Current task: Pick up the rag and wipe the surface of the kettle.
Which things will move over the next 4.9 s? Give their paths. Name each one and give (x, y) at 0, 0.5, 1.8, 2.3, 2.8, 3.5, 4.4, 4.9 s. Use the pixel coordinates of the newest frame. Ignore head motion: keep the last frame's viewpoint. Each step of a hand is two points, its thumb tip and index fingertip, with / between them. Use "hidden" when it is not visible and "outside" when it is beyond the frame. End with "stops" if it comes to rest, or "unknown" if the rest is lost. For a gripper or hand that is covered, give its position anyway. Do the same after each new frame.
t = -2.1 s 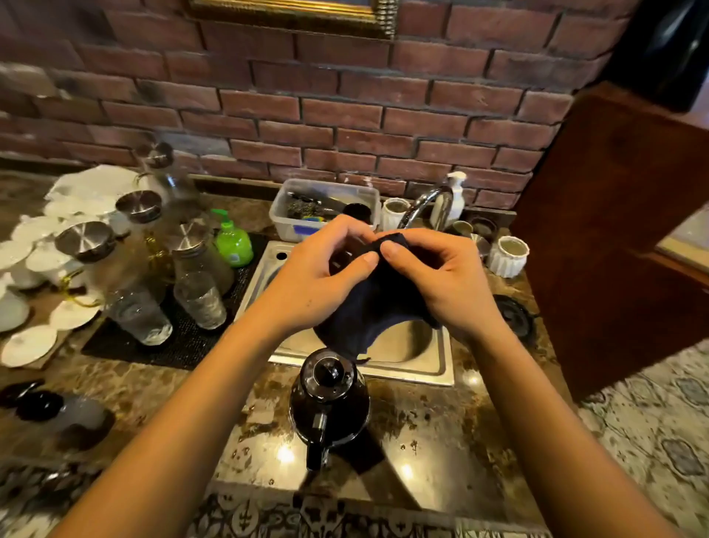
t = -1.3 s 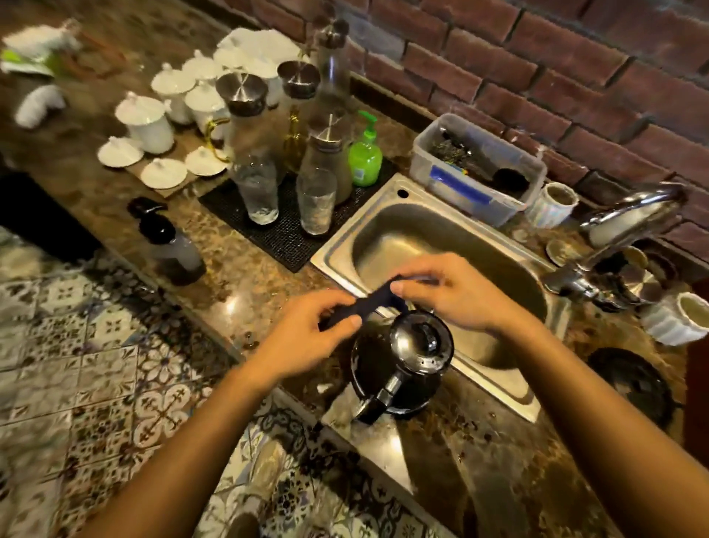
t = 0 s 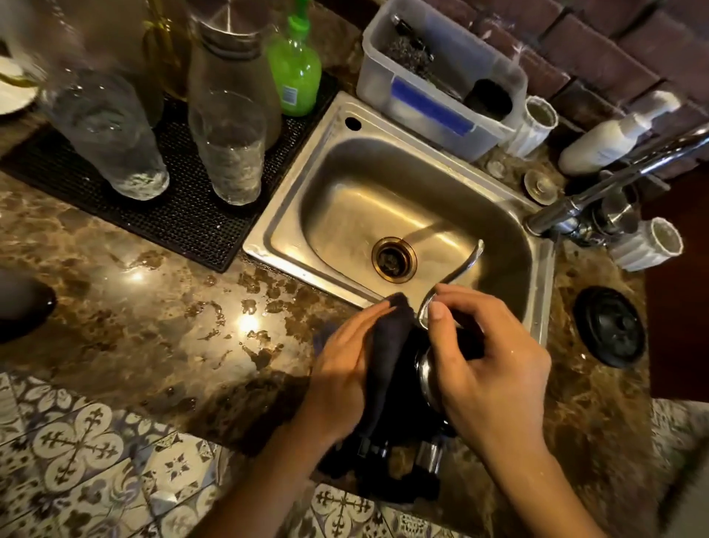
dark navy rag: (383, 361) (399, 349) (361, 376) (396, 350) (379, 427) (367, 369) hidden hidden
black gooseneck kettle: (419, 394) (419, 393) (405, 382) (408, 381) (408, 393) (404, 386) (421, 390) (421, 390)
left hand: (378, 342)/(394, 329) (409, 344)/(400, 352) (360, 363)/(360, 346) (403, 323)/(393, 303) (382, 404)/(380, 355) (358, 357)/(370, 349) unknown
right hand: (442, 307)/(440, 300) (461, 302)/(436, 292) (464, 301)/(438, 305) (465, 300)/(441, 301) (464, 302)/(439, 301) (458, 304)/(438, 302) (622, 284)/(472, 331) outside

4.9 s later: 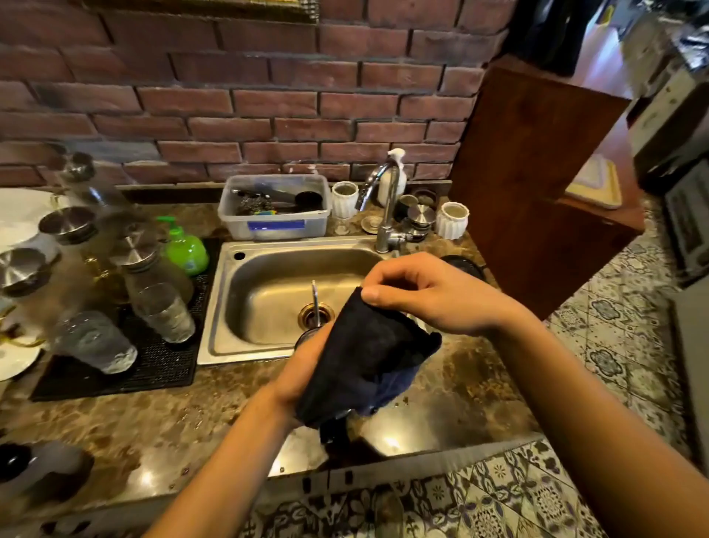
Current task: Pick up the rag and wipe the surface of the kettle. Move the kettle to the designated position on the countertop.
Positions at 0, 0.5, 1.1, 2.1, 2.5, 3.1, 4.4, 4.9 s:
dark navy rag: (363, 361) (472, 310) (479, 321) (466, 378) stops
black gooseneck kettle: (330, 416) (330, 416) (330, 416) (330, 416) (330, 416) (330, 416) (330, 371) (389, 348)
left hand: (356, 326)/(389, 328) (466, 315)/(479, 298) (473, 310)/(477, 309) (472, 413)/(472, 398) (462, 412)/(460, 388) (274, 372)/(274, 358) (277, 372)/(296, 375) (344, 355)/(354, 352)
right hand: (365, 290)/(362, 304) (509, 256)/(492, 257) (529, 295)/(520, 298) (525, 409)/(513, 397) (495, 390)/(486, 374) (365, 391)/(360, 377) (328, 392)/(317, 405) (408, 362)/(390, 368)

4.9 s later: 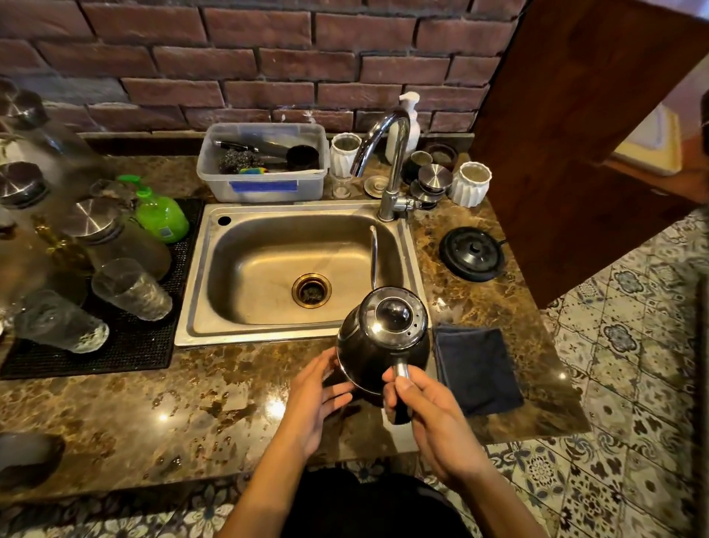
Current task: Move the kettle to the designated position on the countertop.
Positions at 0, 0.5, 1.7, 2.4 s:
black gooseneck kettle: (383, 342) (459, 306) (490, 235) (485, 235)
left hand: (329, 352)/(342, 347) (418, 342)/(417, 319) (454, 255)/(458, 242) (457, 249)/(456, 236)
right hand: (399, 379)/(378, 381) (507, 328)/(481, 332) (526, 231)/(512, 239) (518, 232)/(496, 236)

